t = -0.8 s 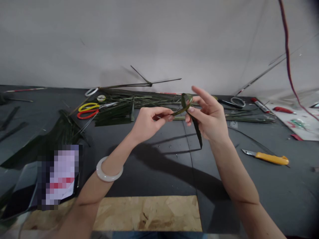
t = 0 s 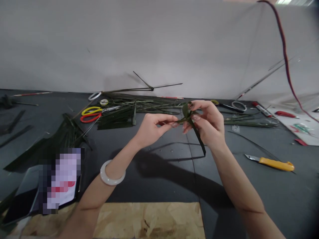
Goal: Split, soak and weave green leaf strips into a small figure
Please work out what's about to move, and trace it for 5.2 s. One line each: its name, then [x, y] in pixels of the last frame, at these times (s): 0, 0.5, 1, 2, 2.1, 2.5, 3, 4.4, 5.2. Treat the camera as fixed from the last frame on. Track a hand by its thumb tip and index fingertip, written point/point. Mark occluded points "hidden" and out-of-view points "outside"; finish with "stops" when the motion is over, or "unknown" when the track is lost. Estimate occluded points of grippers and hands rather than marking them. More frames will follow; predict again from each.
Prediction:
green leaf strip with thin midrib: [187, 117] [178, 113] [167, 104] [162, 104] [163, 105] [172, 112] [171, 111] [181, 119] [181, 116]
left hand: [174, 123]/[178, 122] [176, 120]/[173, 117] [166, 107]/[162, 105] [160, 103]/[158, 102] [161, 103]/[158, 102] [171, 112]/[166, 112] [171, 113]/[166, 113] [181, 123]/[177, 123] [175, 124]/[174, 123]
right hand: [191, 116]/[190, 111] [182, 121]/[188, 106] [178, 120]/[178, 111] [183, 129]/[188, 132] [185, 128]/[189, 132] [187, 115]/[186, 107] [206, 105]/[202, 116] [184, 117]/[184, 117] [187, 113]/[191, 105]

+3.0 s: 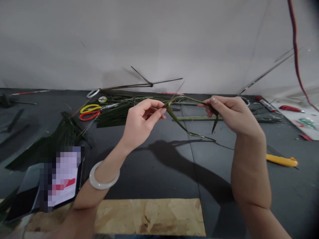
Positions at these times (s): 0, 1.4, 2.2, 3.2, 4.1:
green leaf strip with thin midrib: [169, 108] [180, 116] [180, 113] [170, 109] [177, 113]
left hand: [169, 110]/[164, 110] [180, 120]/[176, 120] [174, 121]/[174, 120] [167, 110]/[166, 110] [169, 114]/[171, 115]
right hand: [207, 101]/[202, 112] [184, 113]/[183, 114] [186, 109]/[191, 101] [175, 117]/[171, 123] [181, 114]/[175, 114]

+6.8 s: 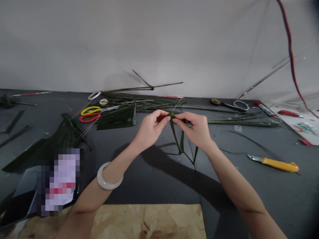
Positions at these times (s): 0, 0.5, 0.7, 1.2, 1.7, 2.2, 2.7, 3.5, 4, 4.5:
green leaf strip with thin midrib: [172, 117] [170, 117] [168, 115] [172, 115] [172, 117] [172, 117] [174, 120] [171, 120] [171, 126] [172, 126]
left hand: [171, 117]/[169, 118] [171, 114]/[167, 118] [168, 112]/[164, 116] [173, 115]/[169, 119] [171, 114]/[168, 117] [171, 115]/[167, 118] [169, 118]/[171, 122] [167, 120]/[167, 124] [167, 129]/[165, 133] [170, 129]/[166, 131]

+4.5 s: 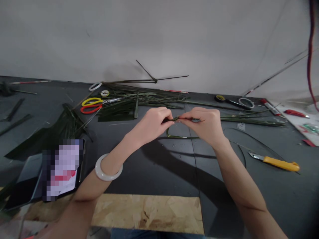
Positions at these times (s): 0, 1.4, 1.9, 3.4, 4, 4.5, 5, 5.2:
green leaf strip with thin midrib: [175, 119] [165, 110] [163, 107] [168, 107] [181, 109] [187, 108] [188, 108] [183, 112]
left hand: [173, 123]/[169, 125] [163, 111]/[161, 113] [162, 110]/[159, 113] [166, 110]/[162, 113] [178, 111]/[174, 115] [181, 113]/[178, 116] [180, 114]/[173, 118] [181, 117]/[174, 122]
right hand: [179, 118]/[178, 121] [190, 112]/[182, 108] [192, 106]/[189, 103] [202, 102]/[195, 99] [201, 99]/[204, 97] [189, 113]/[184, 106] [190, 111]/[194, 87] [186, 118]/[182, 94]

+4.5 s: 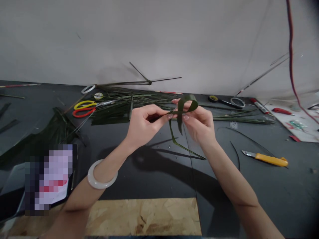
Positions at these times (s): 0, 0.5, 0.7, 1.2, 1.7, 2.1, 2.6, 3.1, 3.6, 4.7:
green leaf strip with thin midrib: [179, 110] [181, 110] [176, 114] [174, 122] [170, 120] [172, 118] [166, 126] [166, 113] [169, 115] [169, 121]
left hand: [174, 115]/[171, 118] [173, 116]/[166, 120] [174, 120]/[167, 124] [174, 126]/[168, 127] [172, 123]/[166, 124] [174, 122]/[167, 124] [172, 122]/[168, 122] [169, 112]/[165, 113] [173, 114]/[166, 114] [175, 115]/[169, 117]
right hand: [181, 115]/[177, 108] [182, 113]/[186, 90] [179, 120]/[175, 96] [171, 135]/[161, 129] [172, 135]/[169, 133] [172, 124]/[173, 127] [163, 132]/[169, 135] [167, 128]/[170, 122] [170, 121]/[173, 117] [166, 127]/[174, 124]

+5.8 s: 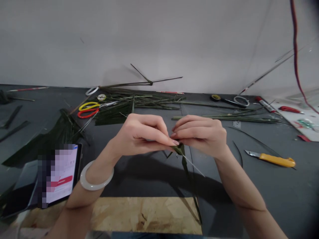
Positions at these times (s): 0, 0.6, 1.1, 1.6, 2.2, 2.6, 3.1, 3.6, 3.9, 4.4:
green leaf strip with thin midrib: [179, 149] [173, 143] [166, 127] [165, 124] [166, 124] [163, 118] [155, 109] [170, 109] [172, 109] [173, 116]
left hand: [175, 149]/[174, 150] [167, 141]/[167, 147] [162, 124]/[159, 129] [163, 122]/[166, 120] [165, 124]/[169, 123] [162, 118]/[163, 118] [153, 105]/[153, 106] [168, 114]/[165, 112] [172, 117]/[169, 115] [171, 118]/[171, 117]
right hand: [177, 141]/[169, 145] [177, 137]/[172, 141] [174, 130]/[164, 130] [171, 126]/[164, 127] [171, 124]/[167, 128] [175, 121]/[171, 116] [188, 116]/[190, 120] [178, 110]/[186, 112] [175, 115]/[173, 114] [174, 115]/[178, 113]

